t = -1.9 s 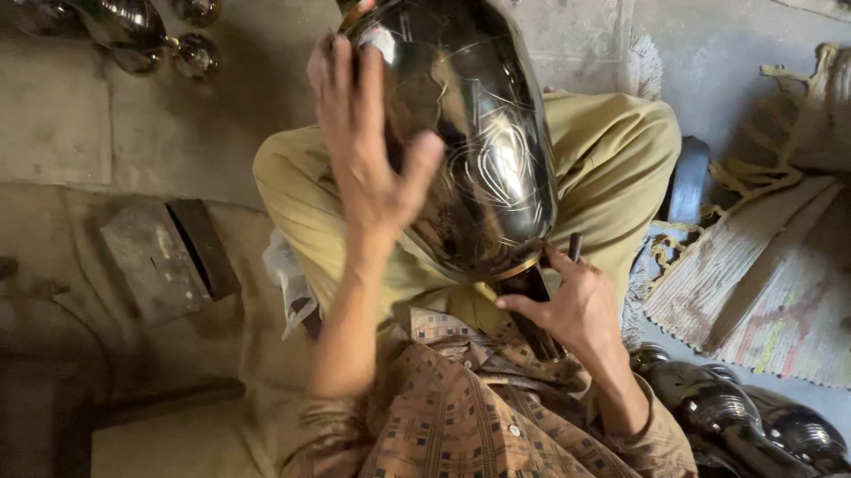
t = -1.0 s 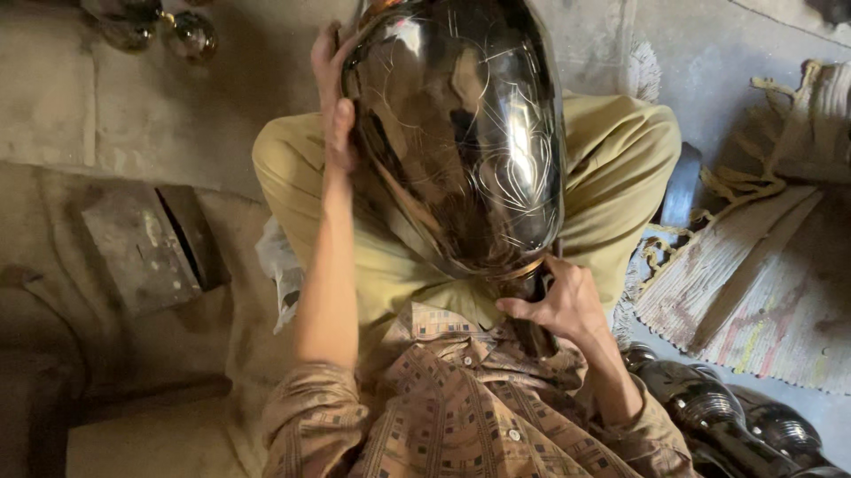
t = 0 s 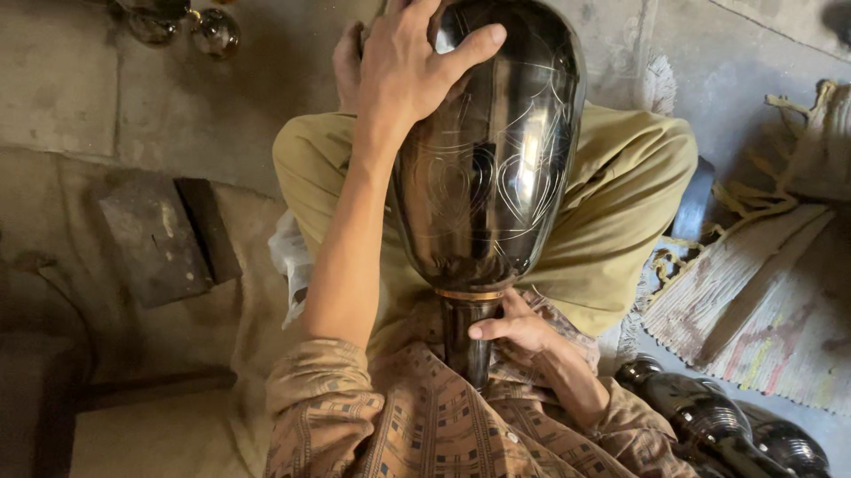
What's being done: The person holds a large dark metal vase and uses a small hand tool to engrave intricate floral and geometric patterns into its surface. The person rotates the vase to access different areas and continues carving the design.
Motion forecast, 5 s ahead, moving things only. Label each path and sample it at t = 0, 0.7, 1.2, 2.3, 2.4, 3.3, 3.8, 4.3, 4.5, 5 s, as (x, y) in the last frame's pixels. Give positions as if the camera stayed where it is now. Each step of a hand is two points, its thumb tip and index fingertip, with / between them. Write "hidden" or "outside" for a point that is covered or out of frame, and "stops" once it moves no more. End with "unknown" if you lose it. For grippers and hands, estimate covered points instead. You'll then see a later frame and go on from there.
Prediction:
large dark engraved metal vase: (484, 153) (479, 159) (481, 161) (472, 166) (482, 162) (491, 164) (489, 162) (469, 161) (476, 167) (478, 164)
orange-handled engraving tool: hidden hidden hidden hidden hidden (642, 288) (646, 197) (577, 146) (611, 135) (600, 154)
left hand: (492, 40)/outside (480, 47)/outside (449, 67)/(426, 15) (447, 36)/(434, 17) (463, 41)/(453, 13) (467, 41)/(449, 10) (438, 51)/(414, 21) (393, 100)/(377, 38) (374, 125)/(398, 113) (378, 88)/(374, 33)
right hand: (470, 330)/(473, 278) (454, 347)/(463, 283) (457, 363)/(470, 315) (462, 387)/(492, 314) (503, 356)/(509, 308) (636, 274)/(636, 273) (655, 208)/(695, 167) (573, 132)/(546, 151) (582, 140)/(588, 121) (588, 163)/(579, 129)

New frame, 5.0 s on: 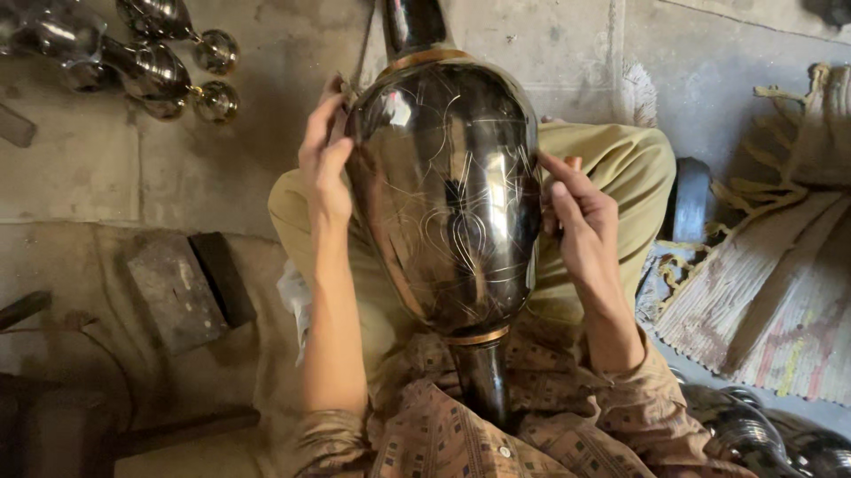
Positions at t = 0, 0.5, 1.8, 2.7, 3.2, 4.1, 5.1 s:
orange-handled engraving tool: (564, 177) (556, 182) (517, 182) (526, 185) (532, 194) (542, 214) (549, 234)
left hand: (348, 140)/(343, 90) (413, 123)/(389, 70) (405, 125)/(383, 76) (405, 128)/(381, 79) (409, 131)/(384, 79) stops
right hand: (552, 186)/(542, 154) (515, 197)/(523, 153) (486, 206)/(479, 173) (496, 213)/(495, 213) (498, 216)/(499, 216) (504, 226)/(511, 228) (508, 239)/(516, 244)

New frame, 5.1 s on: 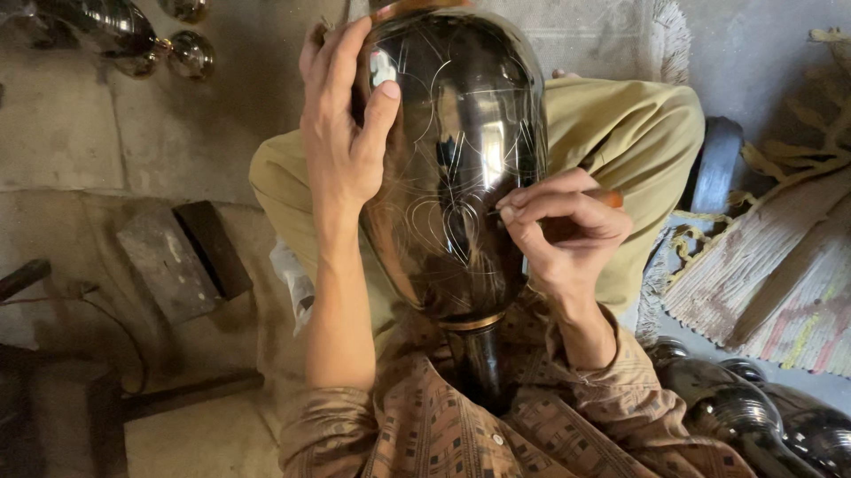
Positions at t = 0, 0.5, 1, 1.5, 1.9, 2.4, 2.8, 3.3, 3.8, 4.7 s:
orange-handled engraving tool: (558, 204) (557, 215) (552, 228) (550, 234) (547, 242) (542, 248) (535, 257) (551, 244) (583, 64) (589, 133)
left hand: (393, 87)/(362, 25) (396, 83)/(365, 31) (393, 85)/(363, 33) (394, 83)/(362, 32) (393, 83)/(362, 32) (393, 84)/(360, 31) (394, 83)/(360, 29) (391, 83)/(358, 23) (373, 86)/(324, 31) (352, 118)/(324, 41)
right hand: (511, 211)/(519, 217) (510, 215)/(521, 223) (506, 225)/(517, 231) (505, 228)/(517, 237) (502, 236)/(512, 246) (496, 241)/(506, 251) (489, 254)/(499, 268) (519, 244)/(524, 259) (565, 36)/(551, 43) (536, 130)/(554, 78)

